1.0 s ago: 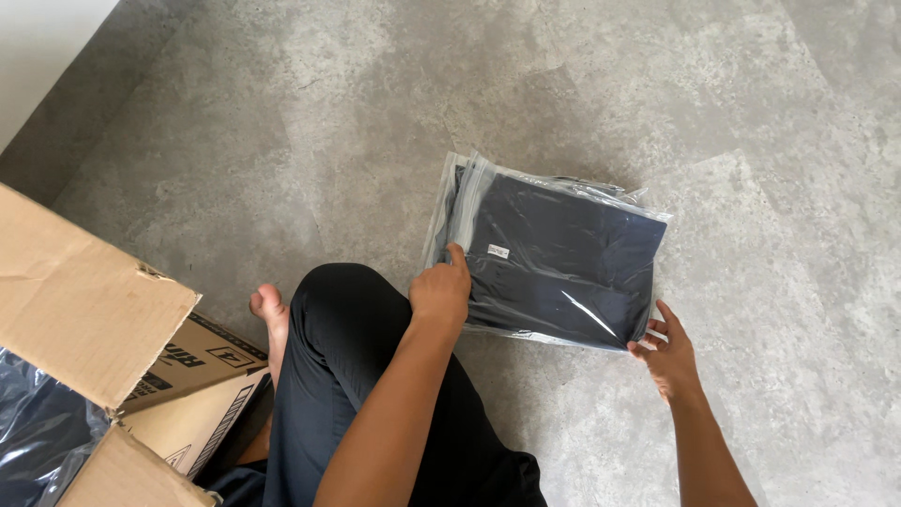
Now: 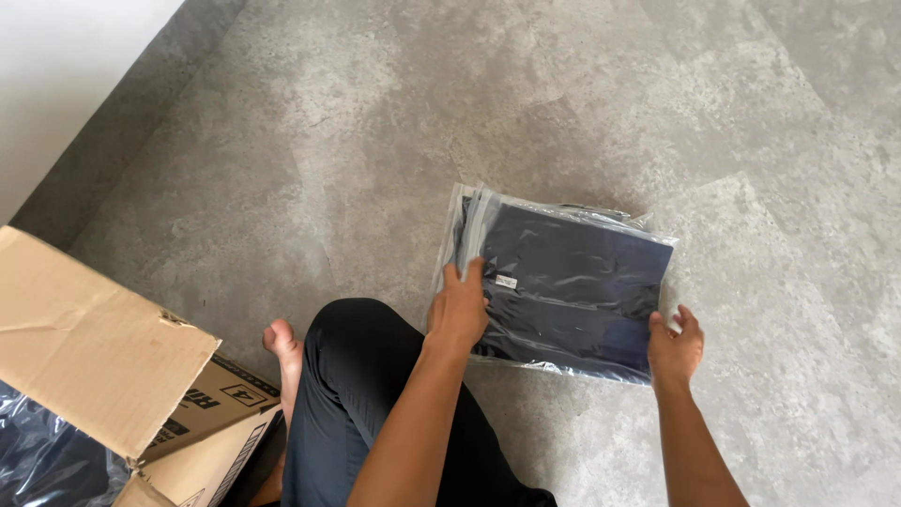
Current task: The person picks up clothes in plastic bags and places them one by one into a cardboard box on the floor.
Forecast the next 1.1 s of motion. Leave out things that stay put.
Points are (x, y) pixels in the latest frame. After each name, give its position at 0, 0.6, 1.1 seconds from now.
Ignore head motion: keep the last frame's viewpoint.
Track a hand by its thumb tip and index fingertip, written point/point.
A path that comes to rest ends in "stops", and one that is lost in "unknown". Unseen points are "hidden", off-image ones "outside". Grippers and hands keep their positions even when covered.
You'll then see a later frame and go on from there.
left hand: (485, 296)/(477, 262) (462, 292)/(456, 283) (468, 277)/(467, 282)
right hand: (653, 316)/(681, 307) (645, 319)/(662, 310) (653, 314)/(658, 303)

